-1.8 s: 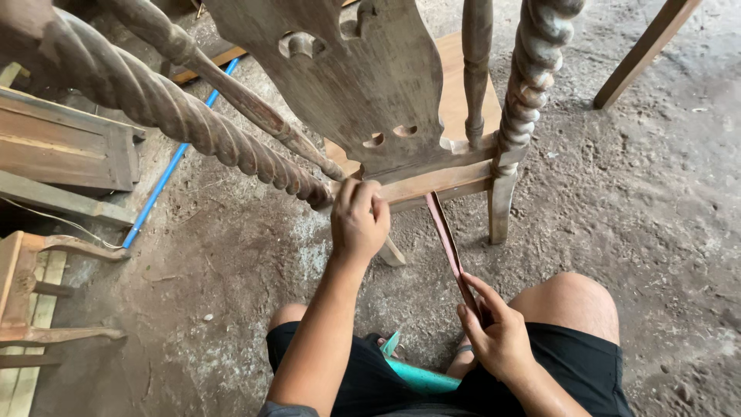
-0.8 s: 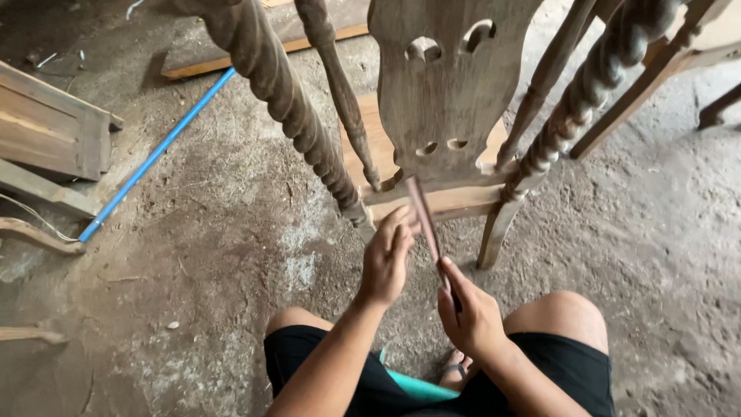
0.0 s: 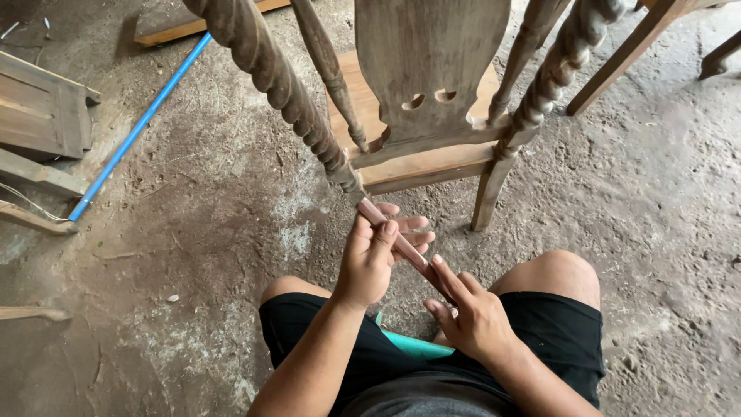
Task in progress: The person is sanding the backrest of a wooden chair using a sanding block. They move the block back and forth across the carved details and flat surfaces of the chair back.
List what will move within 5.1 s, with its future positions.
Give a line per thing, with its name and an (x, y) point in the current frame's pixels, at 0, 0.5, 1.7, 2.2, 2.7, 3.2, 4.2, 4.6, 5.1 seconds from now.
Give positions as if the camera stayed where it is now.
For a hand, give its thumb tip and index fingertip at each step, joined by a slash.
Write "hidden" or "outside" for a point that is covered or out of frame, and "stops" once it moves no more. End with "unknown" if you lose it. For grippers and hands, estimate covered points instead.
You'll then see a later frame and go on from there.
sandpaper-wrapped sanding stick: (415, 257) (423, 263) (451, 198) (441, 187) (441, 164) (437, 142) (438, 158) (428, 184) (434, 171)
left hand: (386, 223)/(392, 211) (405, 232)/(415, 231) (406, 165)/(385, 133) (404, 177)/(383, 132) (406, 181)/(384, 135) (404, 177)/(388, 134) (406, 186)/(384, 131) (415, 187)/(386, 132) (402, 186)/(384, 139)
right hand: (432, 303)/(441, 258) (442, 295)/(441, 269) (458, 215)/(454, 174) (442, 194)/(443, 159) (440, 187)/(436, 137) (439, 155)/(433, 120) (440, 169)/(437, 129) (423, 176)/(428, 143) (436, 198)/(432, 152)

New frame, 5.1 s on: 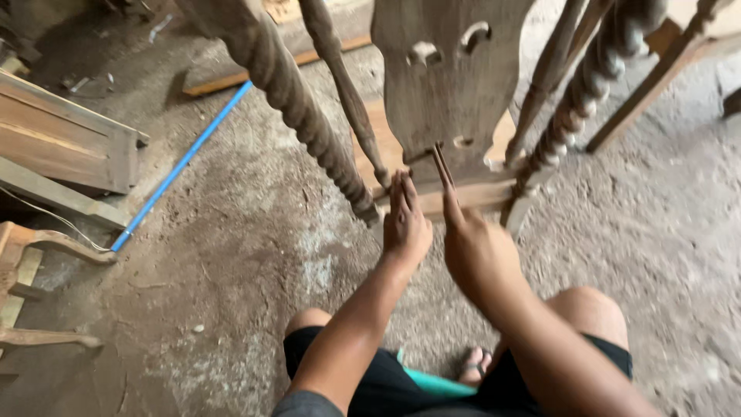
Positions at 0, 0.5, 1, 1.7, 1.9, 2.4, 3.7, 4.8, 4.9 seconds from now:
sandpaper-wrapped sanding stick: (452, 199) (451, 172) (451, 192) (450, 197) (458, 211) (447, 177) (452, 190) (454, 203) (452, 187)
left hand: (420, 213)/(403, 169) (416, 208)/(401, 163) (420, 206)/(401, 162) (422, 212)/(409, 181) (415, 210)/(400, 187) (435, 217)/(407, 185) (419, 208)/(400, 160) (419, 206)/(403, 167) (415, 204)/(402, 166)
right hand: (454, 225)/(449, 182) (451, 180)/(450, 135) (441, 189)/(442, 154) (443, 232)/(447, 191) (446, 237)/(459, 198) (426, 196)/(433, 187) (453, 222)/(446, 159) (452, 222)/(445, 179) (451, 202)/(443, 155)

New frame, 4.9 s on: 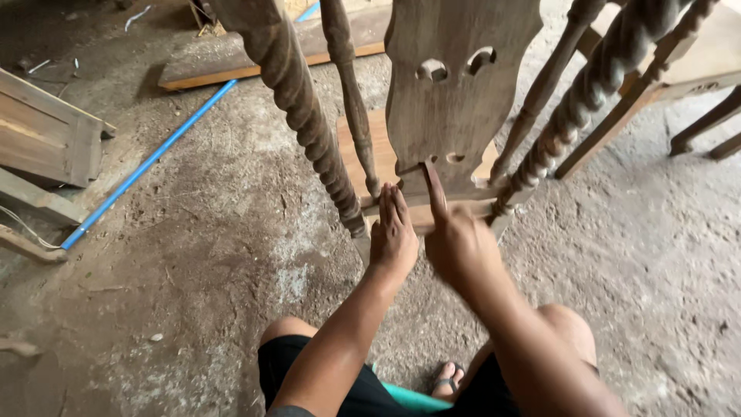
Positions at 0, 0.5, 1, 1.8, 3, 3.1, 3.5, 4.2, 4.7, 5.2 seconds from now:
sandpaper-wrapped sanding stick: (440, 208) (434, 188) (497, 287) (479, 315) (472, 226) (468, 225) (467, 218) (451, 195) (463, 197) (459, 185)
left hand: (401, 223)/(390, 185) (408, 225)/(391, 182) (430, 258)/(428, 223) (441, 186)/(444, 147) (431, 150)/(384, 126) (432, 150)/(384, 129) (425, 152)/(383, 135) (423, 148)/(374, 131) (425, 151)/(382, 132) (429, 147)/(389, 133)
right hand: (438, 223)/(431, 178) (438, 212)/(431, 163) (497, 326)/(497, 287) (479, 338)/(476, 306) (472, 255)/(468, 214) (469, 254)/(467, 212) (469, 244)/(466, 208) (447, 227)/(454, 186) (469, 216)/(463, 167) (462, 213)/(456, 162)

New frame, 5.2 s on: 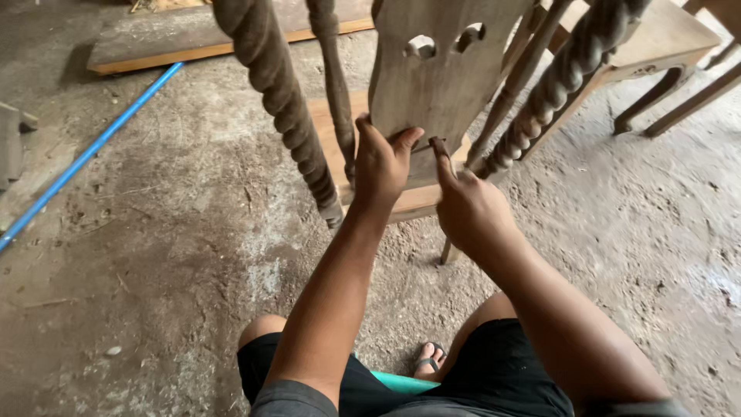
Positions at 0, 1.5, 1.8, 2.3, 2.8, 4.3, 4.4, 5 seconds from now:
sandpaper-wrapped sanding stick: (448, 168) (452, 189) (449, 188) (485, 277) (444, 313) (460, 202) (456, 200) (433, 198)
left hand: (417, 131)/(374, 116) (419, 124)/(374, 109) (417, 131)/(370, 114) (423, 139)/(381, 127) (417, 180)/(423, 137) (381, 186)/(350, 154) (387, 176)/(352, 144) (373, 182)/(350, 176)
right hand: (451, 196)/(444, 146) (457, 214)/(450, 179) (462, 216)/(449, 180) (493, 313)/(484, 274) (452, 338)/(438, 305) (470, 233)/(462, 197) (466, 232)/(459, 197) (434, 226)/(427, 176)

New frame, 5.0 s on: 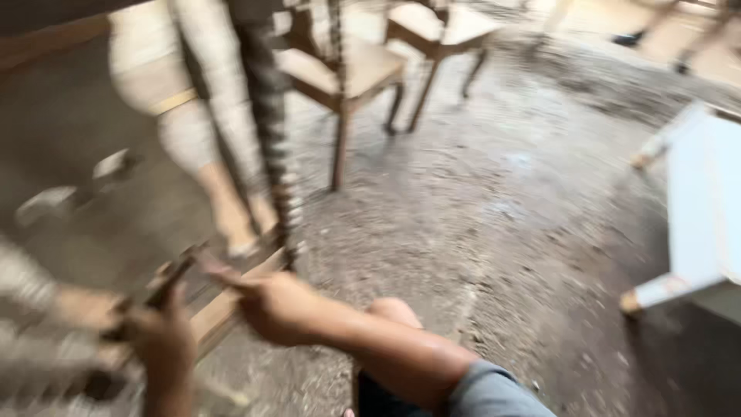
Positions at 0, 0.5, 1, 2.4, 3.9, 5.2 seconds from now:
sandpaper-wrapped sanding stick: (232, 280) (253, 266) (259, 295) (249, 272) (329, 331) (248, 217)
left hand: (178, 287)/(147, 294) (194, 263)/(161, 269) (187, 269)/(165, 274) (185, 257)/(159, 261) (220, 267)/(190, 236) (174, 181)/(107, 183)
right hand: (248, 306)/(213, 263) (245, 254)/(226, 234) (251, 284)/(229, 263) (255, 274)/(238, 254) (330, 346)/(319, 318) (277, 255)/(244, 210)

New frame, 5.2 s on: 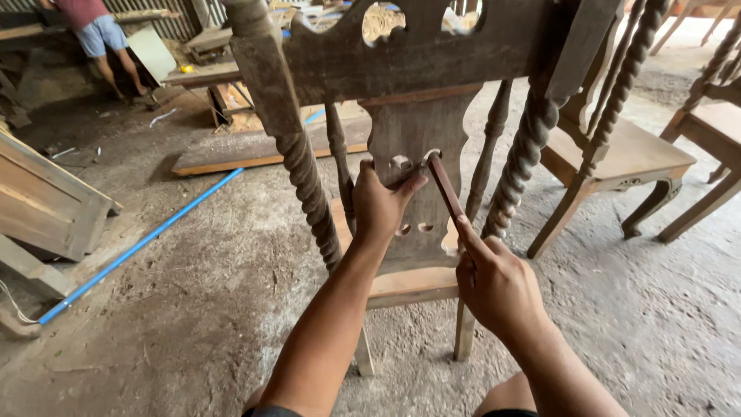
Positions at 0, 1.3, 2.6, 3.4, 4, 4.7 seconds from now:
sandpaper-wrapped sanding stick: (460, 220) outside (469, 296) (449, 247) (448, 223) (452, 212)
carved wooden chair with twisted posts: (412, 232) (410, 224) (418, 228) (409, 216) stops
left hand: (425, 180)/(390, 169) (401, 164)/(364, 139) (418, 192)/(386, 171) (414, 195)/(383, 182) (417, 191)/(376, 173) (421, 189)/(376, 174)
right hand: (464, 257)/(460, 214) outside (472, 336)/(475, 291) (447, 269)/(450, 235) (450, 257)/(450, 220) (438, 199)/(435, 170)

